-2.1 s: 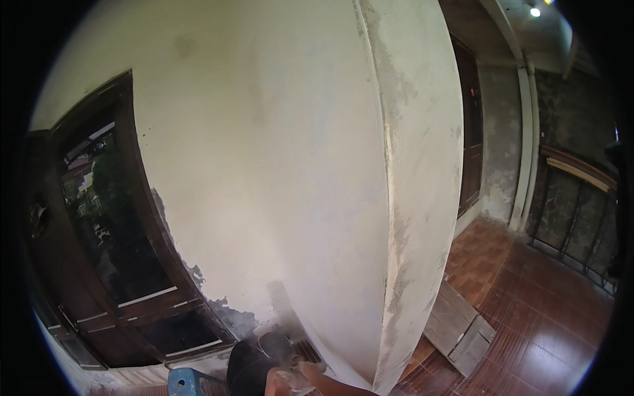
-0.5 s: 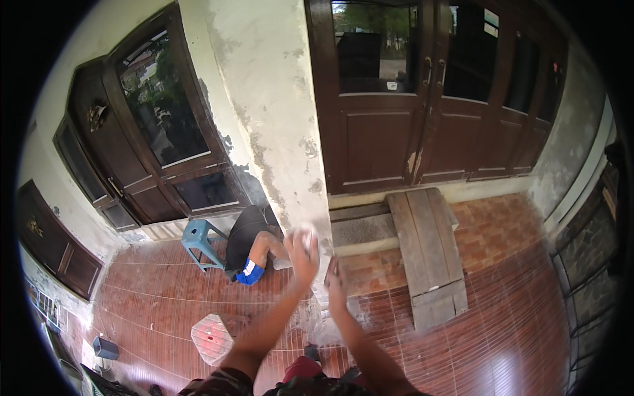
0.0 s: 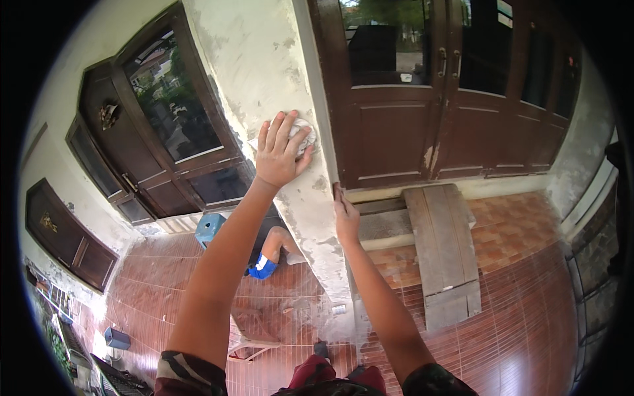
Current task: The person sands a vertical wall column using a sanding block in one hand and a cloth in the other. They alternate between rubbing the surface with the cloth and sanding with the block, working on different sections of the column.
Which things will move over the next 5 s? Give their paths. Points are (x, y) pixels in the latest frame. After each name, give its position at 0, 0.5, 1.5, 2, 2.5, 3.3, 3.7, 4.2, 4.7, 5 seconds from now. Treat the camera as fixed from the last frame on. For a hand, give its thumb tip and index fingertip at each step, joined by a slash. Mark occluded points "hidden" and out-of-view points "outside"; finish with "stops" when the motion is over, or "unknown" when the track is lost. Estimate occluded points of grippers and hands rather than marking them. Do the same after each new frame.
crumpled white cloth: (295, 137) (299, 133) (259, 340) (276, 337) (302, 318) (288, 303) (279, 281) (267, 272) (263, 266) (277, 241)
sanding block: (338, 192) (346, 252) (271, 359) (291, 343) (321, 326) (326, 302) (321, 291) (340, 191) (325, 201) (338, 202)
left hand: (308, 146)/(305, 128) (313, 144)/(309, 133) (252, 335)/(258, 337) (272, 330)/(277, 336) (303, 311)/(306, 312) (275, 292)/(286, 290) (266, 271)/(276, 267) (260, 262)/(267, 259) (257, 253)/(264, 252) (271, 228)/(278, 227)
right hand: (339, 202)/(340, 189) (344, 248)/(345, 253) (271, 347)/(267, 351) (293, 341)/(290, 342) (324, 327)/(320, 322) (338, 300)/(324, 300) (322, 284)/(324, 281) (319, 190)/(345, 187) (317, 198)/(338, 193) (329, 200)/(349, 198)

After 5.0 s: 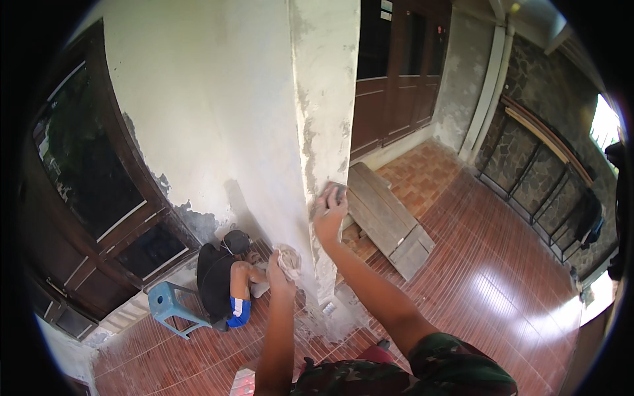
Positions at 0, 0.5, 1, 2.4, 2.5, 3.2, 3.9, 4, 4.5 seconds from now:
crumpled white cloth: (288, 261) (340, 155) (327, 199) hidden hidden (315, 181) (358, 337) (354, 356) (329, 351)
sanding block: (334, 194) (320, 210) (344, 265) (370, 259) (370, 258) (393, 270) (371, 297) (362, 313) (345, 352)
left hand: (275, 252)/(281, 247) (339, 176)/(347, 164) (328, 216)/(337, 208) (325, 195)/(335, 180) (325, 183)/(335, 166) (312, 199)/(327, 182) (349, 337)/(347, 333) (341, 355)/(342, 349) (317, 349)/(321, 341)
right hand: (326, 195)/(341, 187) (310, 205)/(323, 201) (343, 259)/(351, 256) (370, 257)/(380, 252) (366, 257)/(376, 251) (389, 273)/(393, 262) (371, 299)/(366, 295) (361, 316)/(355, 315) (338, 350)/(337, 354)

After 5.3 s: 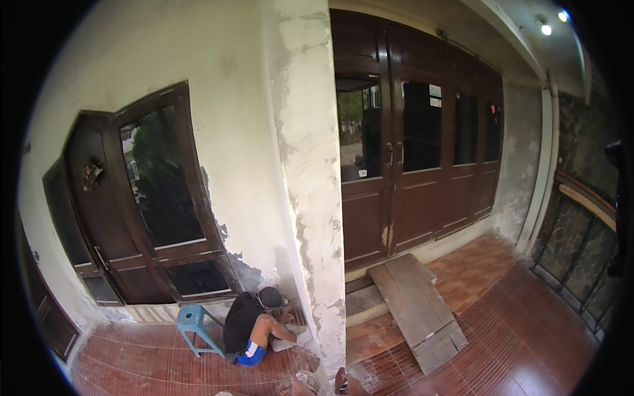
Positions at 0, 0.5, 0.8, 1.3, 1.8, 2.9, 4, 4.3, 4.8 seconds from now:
crumpled white cloth: (307, 380) (309, 355) (273, 320) hidden hidden (334, 255) (308, 236) (301, 223) (292, 213)
sanding block: (341, 380) (371, 345) (386, 319) (380, 291) (331, 252) (308, 220) (323, 238) (330, 255) (339, 251)
left hand: (308, 352)/(318, 350) (322, 314)/(328, 312) (264, 309)/(267, 306) (267, 308)/(267, 304) (270, 312)/(265, 308) (336, 251)/(334, 260) (315, 244)/(309, 233) (308, 232)/(308, 223) (300, 222)/(299, 215)
right hand: (335, 366)/(334, 365) (377, 339)/(369, 344) (391, 315)/(384, 320) (384, 285)/(379, 292) (330, 254)/(327, 250) (305, 224)/(304, 220) (322, 238)/(317, 235) (330, 255)/(325, 253) (338, 249)/(335, 248)

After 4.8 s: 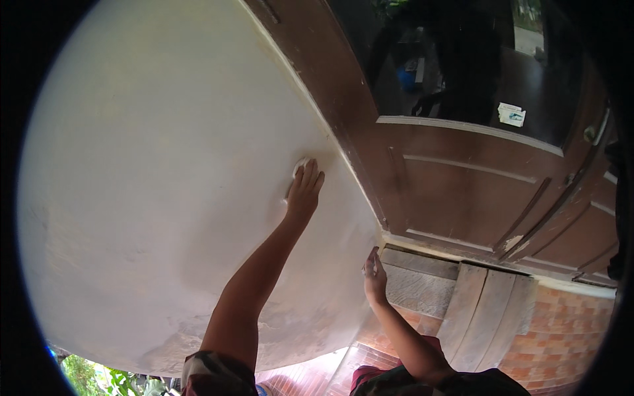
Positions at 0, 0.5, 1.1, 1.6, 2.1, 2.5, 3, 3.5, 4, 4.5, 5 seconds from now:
crumpled white cloth: (301, 170) (310, 218) (281, 301) (222, 335) (225, 285) (266, 237) (307, 180) (325, 209) (307, 296) (273, 380) (279, 375)
sanding block: (372, 260) (375, 267) (361, 315) (318, 334) (323, 331) (337, 297) (359, 252) (402, 266) (359, 284) (302, 367) (287, 382)
left hand: (315, 188)/(319, 173) (319, 235)/(322, 223) (290, 318)/(292, 308) (239, 351)/(239, 339) (244, 304)/(242, 288) (280, 254)/(282, 239) (320, 196)/(323, 182) (336, 226)/(338, 213) (311, 298)/(307, 286) (258, 377)/(265, 370) (266, 375)/(278, 366)
right hand: (367, 260)/(376, 247) (369, 268)/(377, 255) (353, 315)/(362, 300) (311, 337)/(318, 322) (315, 333)/(323, 317) (333, 298)/(339, 287) (358, 252)/(360, 246) (401, 263)/(403, 257) (374, 285)/(359, 279) (312, 367)/(298, 359) (290, 387)/(288, 371)

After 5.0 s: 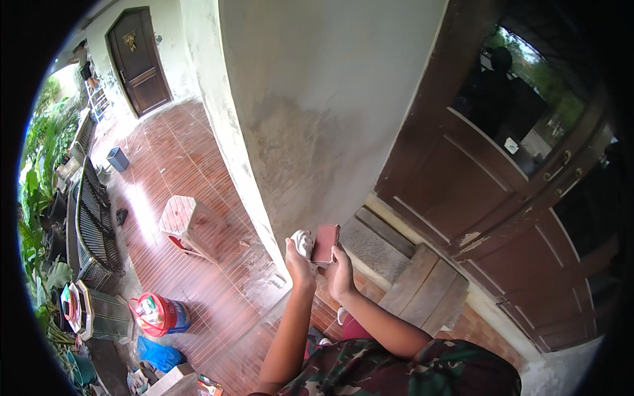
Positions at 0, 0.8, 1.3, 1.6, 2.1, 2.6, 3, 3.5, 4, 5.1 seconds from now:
crumpled white cloth: (302, 243) (351, 216) outside outside outside (328, 11) outside outside (260, 169) hidden
sanding block: (325, 244) (385, 216) (436, 38) outside outside outside outside outside outside outside
left hand: (287, 239)/(304, 232) (345, 211)/(341, 203) outside outside outside (324, 29)/(334, 3) (305, 9)/outside outside (286, 175)/(289, 156) unknown
right hand: (336, 244)/(325, 233) (399, 215)/(380, 211) (439, 42)/(428, 27) unknown

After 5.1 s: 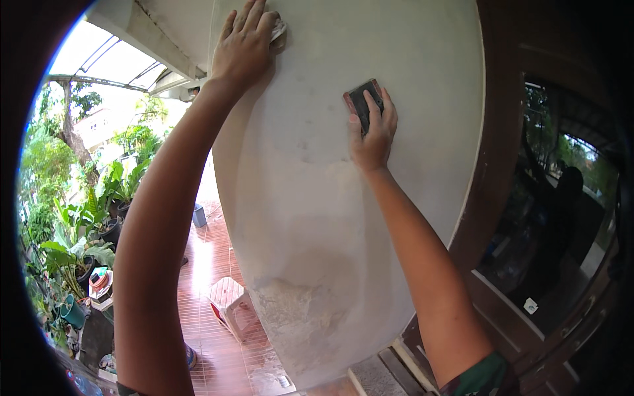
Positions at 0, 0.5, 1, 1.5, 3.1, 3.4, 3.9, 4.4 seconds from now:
crumpled white cloth: (274, 30) (272, 77) (274, 127) (281, 173) (253, 134) (254, 164) (271, 224) (265, 99)
left hand: (278, 39)/(269, 22) (268, 81)/(274, 60) (266, 132)/(275, 117) (277, 176)/(284, 161) (268, 137)/(252, 122) (264, 168)/(252, 151) (277, 226)/(272, 211) (269, 107)/(266, 83)

